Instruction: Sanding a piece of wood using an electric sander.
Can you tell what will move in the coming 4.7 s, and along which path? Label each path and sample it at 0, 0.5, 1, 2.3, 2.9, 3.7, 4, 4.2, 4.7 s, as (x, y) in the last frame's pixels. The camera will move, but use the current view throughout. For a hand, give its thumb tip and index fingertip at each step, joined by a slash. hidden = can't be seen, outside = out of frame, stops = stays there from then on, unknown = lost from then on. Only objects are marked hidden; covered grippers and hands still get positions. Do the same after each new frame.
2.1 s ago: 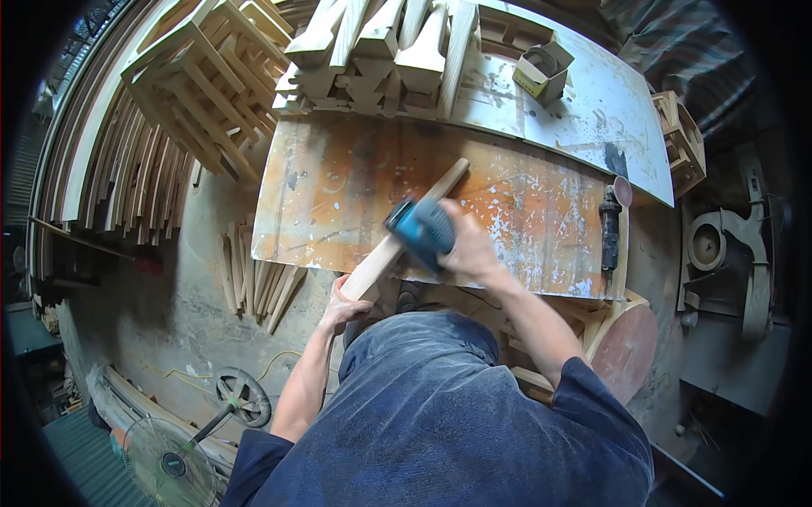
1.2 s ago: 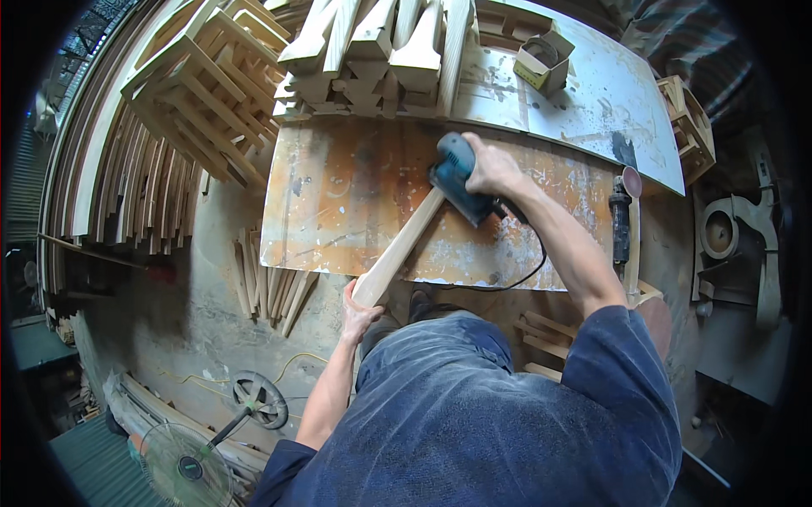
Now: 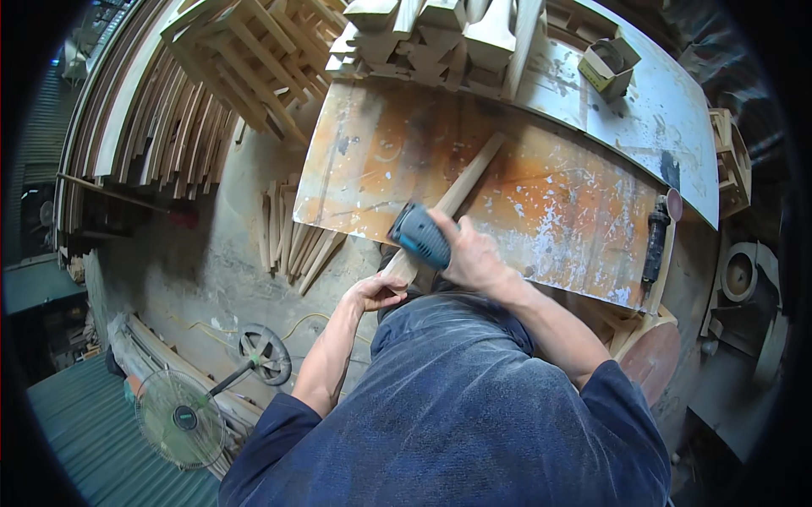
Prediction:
blue electric sander: (421, 236) (443, 214) (423, 243) (409, 232) (427, 231) (487, 175) (463, 192) (415, 246) (509, 155)
tapered wooden leg: (447, 207) (435, 224) (444, 212) (439, 234) (444, 223) (445, 223) (438, 223) (447, 211) (439, 214)
left hand: (402, 281)/(403, 279) (402, 281)/(404, 278) (402, 280)/(403, 277) (420, 296)/(405, 271) (402, 283)/(405, 276) (405, 292)/(394, 257) (402, 286)/(395, 255) (396, 286)/(390, 259) (399, 283)/(398, 259)
right hand: (445, 262)/(435, 213) (464, 238)/(463, 185) (443, 264)/(442, 214) (430, 245)/(413, 201) (456, 255)/(444, 201) (502, 187)/(510, 137) (483, 216)/(484, 159) (438, 268)/(425, 220) (521, 165)/(533, 122)

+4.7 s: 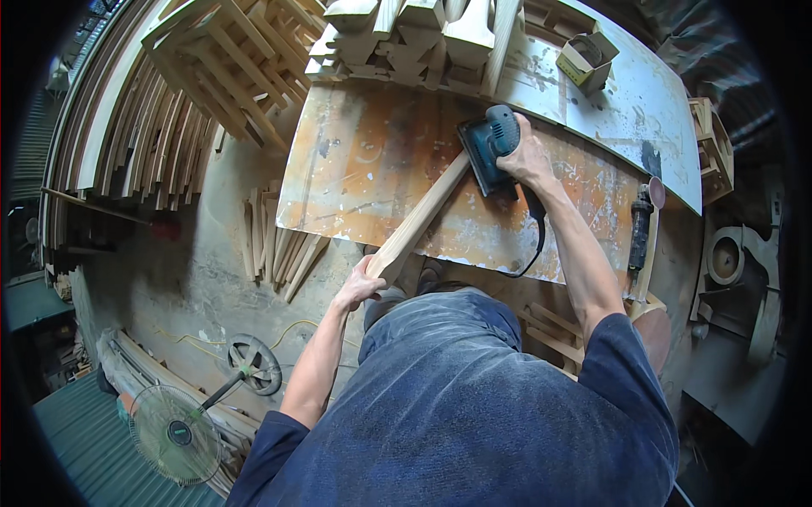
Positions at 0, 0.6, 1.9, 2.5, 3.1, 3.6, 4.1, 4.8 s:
blue electric sander: (490, 150) (397, 244) (402, 235) (457, 172) (490, 145) (435, 205) (451, 174) (474, 139)
tapered wooden leg: (422, 212) (429, 206) (427, 202) (413, 222) (420, 211) (404, 226) (394, 222) (405, 214)
left hand: (385, 283)/(383, 259) (387, 283)/(381, 261) (382, 279)/(383, 264) (384, 282)/(386, 265) (385, 280)/(389, 262) (369, 291)/(374, 278) (359, 291)/(355, 272) (360, 295)/(347, 262)
right hand: (503, 159)/(513, 116) (426, 262)/(410, 215) (428, 256)/(418, 209) (475, 193)/(481, 141) (499, 153)/(514, 112) (457, 225)/(456, 175) (470, 190)/(469, 140) (484, 141)/(485, 100)

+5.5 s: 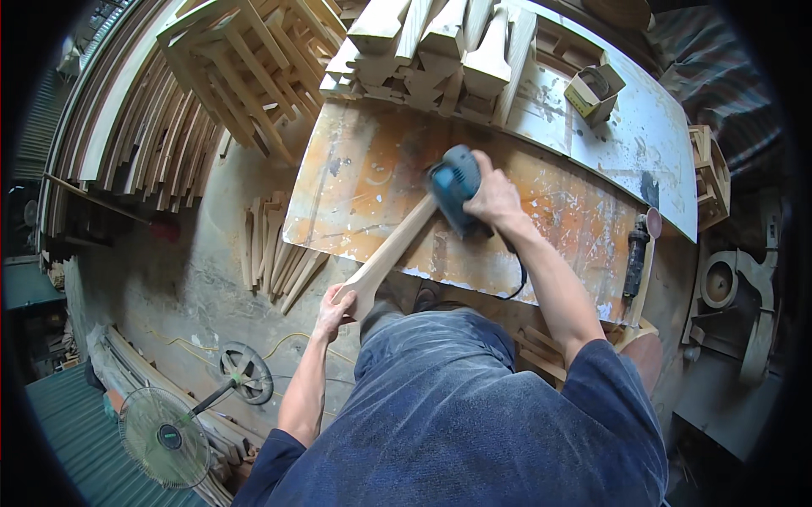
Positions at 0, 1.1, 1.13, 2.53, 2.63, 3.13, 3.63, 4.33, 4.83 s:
blue electric sander: (457, 188) (449, 180) (436, 191) (373, 253) (369, 267) (410, 195) (517, 221) (531, 236) (454, 211)
tapered wooden leg: (400, 241) (392, 236) (389, 236) (390, 229) (392, 226) (379, 243) (406, 216) (285, 254) (265, 311)
left hand: (355, 293)/(350, 286) (341, 279)/(356, 292) (340, 280)/(355, 292) (348, 288)/(363, 297) (347, 288)/(362, 299) (350, 292)/(362, 305) (376, 252)/(349, 237) (260, 249)/(304, 252) (248, 307)/(255, 303)
right hand: (473, 199)/(479, 152) (460, 194)/(468, 148) (452, 203)/(458, 155) (403, 270)/(380, 228) (400, 283)/(376, 244) (426, 213)/(434, 164) (526, 250)/(563, 212) (545, 245)/(538, 232) (459, 219)/(485, 193)

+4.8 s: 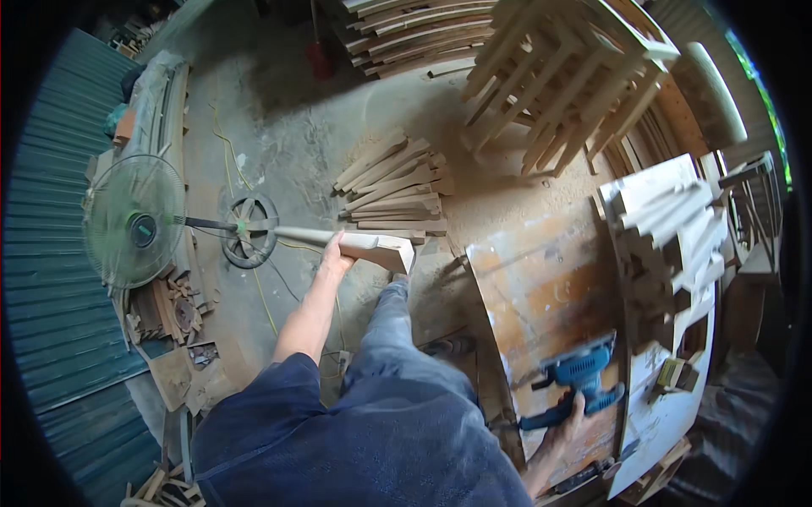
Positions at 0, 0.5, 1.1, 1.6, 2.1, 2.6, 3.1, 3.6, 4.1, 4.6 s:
blue electric sander: (577, 382) (582, 370) (588, 355) (618, 404) (625, 430) (590, 486) (532, 495) (550, 486) (566, 453) (551, 415)
tapered wooden leg: (349, 245) (386, 207) (383, 201) (383, 201) hidden hidden hidden hidden hidden hidden
tapered wooden leg: (695, 273) (695, 273) (695, 273) (695, 273) (695, 273) (695, 273) (678, 285) (620, 387) (556, 387) (542, 389)
left hand: (342, 228)/(348, 228) (380, 199)/(383, 204) (443, 228)/(443, 228) (546, 434)/(567, 419) (554, 461)/(570, 450) (620, 380)/(631, 374) (663, 297)/(669, 269) (577, 375)/(600, 364) (513, 364)/(539, 343) (493, 366)/(528, 336)
right hand: (580, 394)/(597, 389) (600, 439)/(638, 437) (590, 393)/(601, 387) (604, 434)/(629, 429) (603, 450)/(610, 443) (569, 489)/(567, 487) (512, 499)/(508, 497) (528, 490)/(525, 488) (543, 466)/(535, 467) (535, 432)/(527, 434)

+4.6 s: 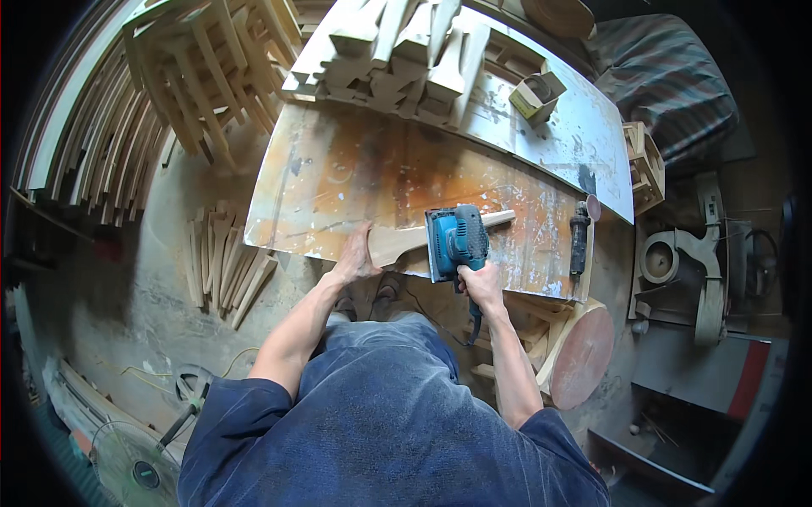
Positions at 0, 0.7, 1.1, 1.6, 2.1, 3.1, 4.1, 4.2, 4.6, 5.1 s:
blue electric sander: (457, 242) (390, 231) (407, 229) (387, 230) (386, 224) (510, 205) (507, 209) (476, 215) (455, 222) (496, 208)
right hand: (463, 268)/(462, 277) (403, 259)/(407, 249) (417, 255)/(420, 250) (407, 253)/(411, 244) (400, 250)/(408, 247) (510, 220)/(506, 227) (510, 229)/(506, 238) (481, 235)/(479, 242) (470, 249)/(486, 221) (506, 226)/(525, 207)

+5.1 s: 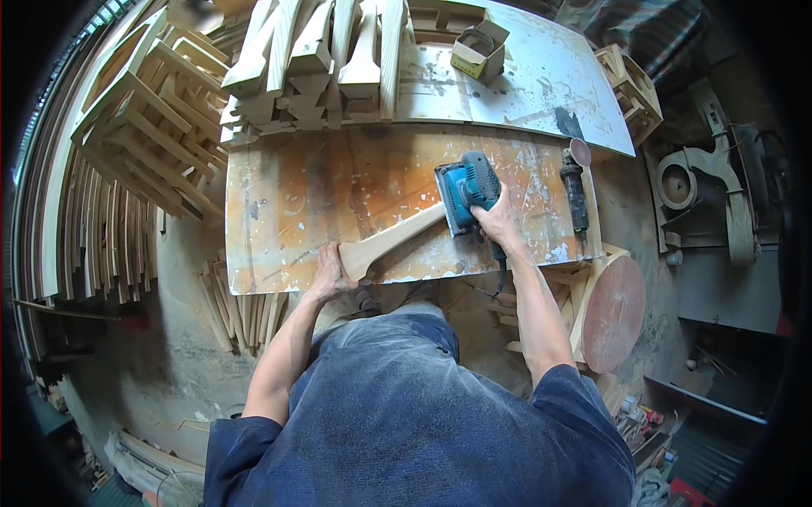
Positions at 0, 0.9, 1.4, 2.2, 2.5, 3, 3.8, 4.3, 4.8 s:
blue electric sander: (467, 191) (412, 233) (409, 234) (478, 222) (460, 205) (441, 218) (486, 200) (409, 236) (386, 252)
tapered wooden leg: (406, 229) (408, 231) (412, 229) (417, 244) (403, 227) (406, 232) (412, 229) (410, 230) (417, 226)
left hand: (353, 280)/(338, 244) (356, 279)/(340, 240) (357, 279)/(341, 243) (379, 283)/(360, 242) (356, 276)/(338, 237) (353, 281)/(339, 245) stops
right hand: (482, 208)/(499, 181) (423, 253)/(441, 205) (414, 251)/(434, 204) (476, 219)/(496, 184) (465, 210)/(487, 170) (451, 232)/(468, 188) (492, 202)/(514, 169) (425, 254)/(433, 204) (394, 268)/(407, 220)

